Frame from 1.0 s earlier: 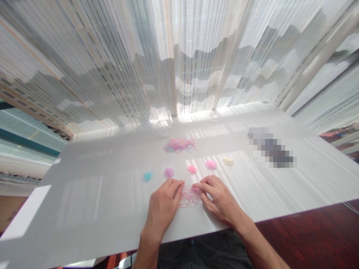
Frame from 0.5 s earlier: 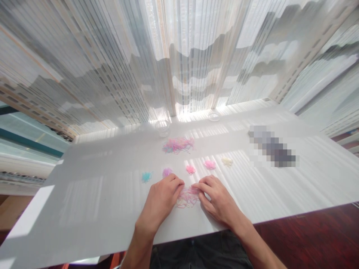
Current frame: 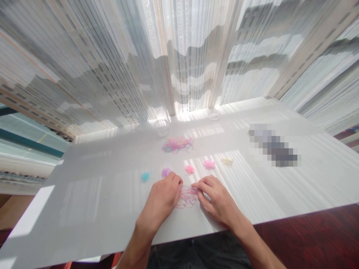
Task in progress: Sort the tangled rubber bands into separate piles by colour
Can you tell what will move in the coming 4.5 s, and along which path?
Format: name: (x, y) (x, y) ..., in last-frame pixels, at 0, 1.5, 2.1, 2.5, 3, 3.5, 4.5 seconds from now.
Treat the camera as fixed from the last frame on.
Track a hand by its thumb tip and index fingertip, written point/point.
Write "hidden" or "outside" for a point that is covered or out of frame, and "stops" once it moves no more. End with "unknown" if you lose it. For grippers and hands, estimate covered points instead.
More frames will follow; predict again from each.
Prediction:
yellow rubber band: hidden hidden (194, 189) (212, 176) (228, 160) hidden hidden
left hand: (179, 184)/(181, 188) (189, 191)/(192, 191) (188, 192)/(190, 192) (179, 194)/(180, 190) (172, 195)/(173, 192) (170, 196)/(173, 196) (171, 205)/(174, 208)
right hand: (200, 190)/(191, 188) (199, 191)/(194, 187) (199, 190)/(194, 190) (215, 176)/(213, 177) (230, 160)/(231, 162) (230, 166)/(228, 166) (195, 201)/(190, 202)

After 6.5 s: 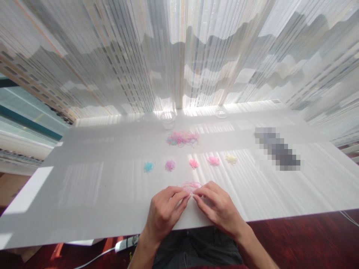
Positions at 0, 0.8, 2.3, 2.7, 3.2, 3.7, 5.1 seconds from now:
yellow rubber band: hidden hidden hidden (192, 196) (203, 190) (238, 158) hidden
left hand: (185, 197)/(189, 196) (185, 196)/(188, 197) (186, 198)/(190, 197) (186, 197)/(190, 197) (185, 198)/(188, 199) (183, 197)/(185, 198) (174, 193)/(175, 191)
right hand: (197, 196)/(193, 196) (199, 195)/(197, 198) (196, 199)/(192, 196) (197, 197)/(194, 200) (210, 189)/(207, 192) (240, 157)/(240, 160) (198, 189)/(195, 191)

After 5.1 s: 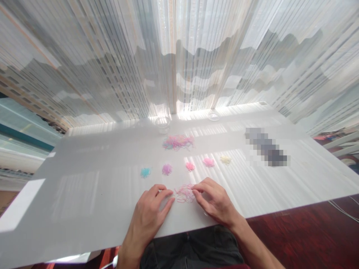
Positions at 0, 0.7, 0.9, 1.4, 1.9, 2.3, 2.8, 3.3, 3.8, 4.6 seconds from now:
small tangle of mostly pink rubber bands: (185, 194) (188, 191) (190, 190) stops
left hand: (172, 196)/(174, 194) (184, 198)/(188, 197) (187, 198)/(192, 197) (187, 198)/(192, 192) (186, 196)/(189, 194) (186, 198)/(189, 196) (187, 198)/(190, 196) (188, 199)/(190, 194) (187, 198)/(190, 191) (188, 199)/(194, 190)

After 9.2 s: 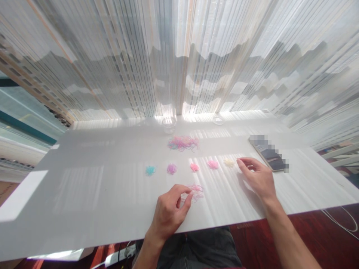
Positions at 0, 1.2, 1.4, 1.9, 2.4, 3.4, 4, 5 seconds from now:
right hand: (237, 160)/(237, 162) (208, 192)/(204, 193) (201, 195)/(197, 195) (203, 194)/(199, 194) (201, 196)/(198, 194) (200, 195)/(196, 194) (200, 195)/(196, 193) (201, 197)/(198, 197)

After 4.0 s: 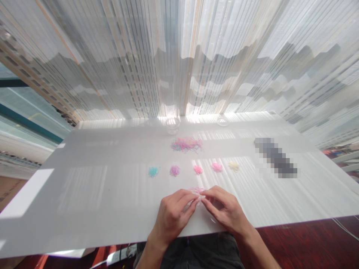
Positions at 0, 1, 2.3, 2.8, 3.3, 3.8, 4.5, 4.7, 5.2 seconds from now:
yellow rubber band: hidden (201, 199) (238, 164) (233, 165) (233, 164) hidden hidden hidden hidden
left hand: (196, 201)/(200, 198) (195, 200)/(198, 201) (193, 199)/(196, 199) (194, 199)/(197, 201) (195, 200)/(197, 202) (188, 197)/(192, 196) (202, 218)/(193, 234) (195, 202)/(191, 208) (182, 201)/(185, 199)
right hand: (204, 199)/(200, 196) (205, 201)/(202, 201) (239, 165)/(237, 164) (237, 167)/(234, 166) (237, 166)/(234, 163) (245, 165)/(241, 161) (204, 212)/(185, 202) (215, 194)/(201, 191) (209, 193)/(204, 195)

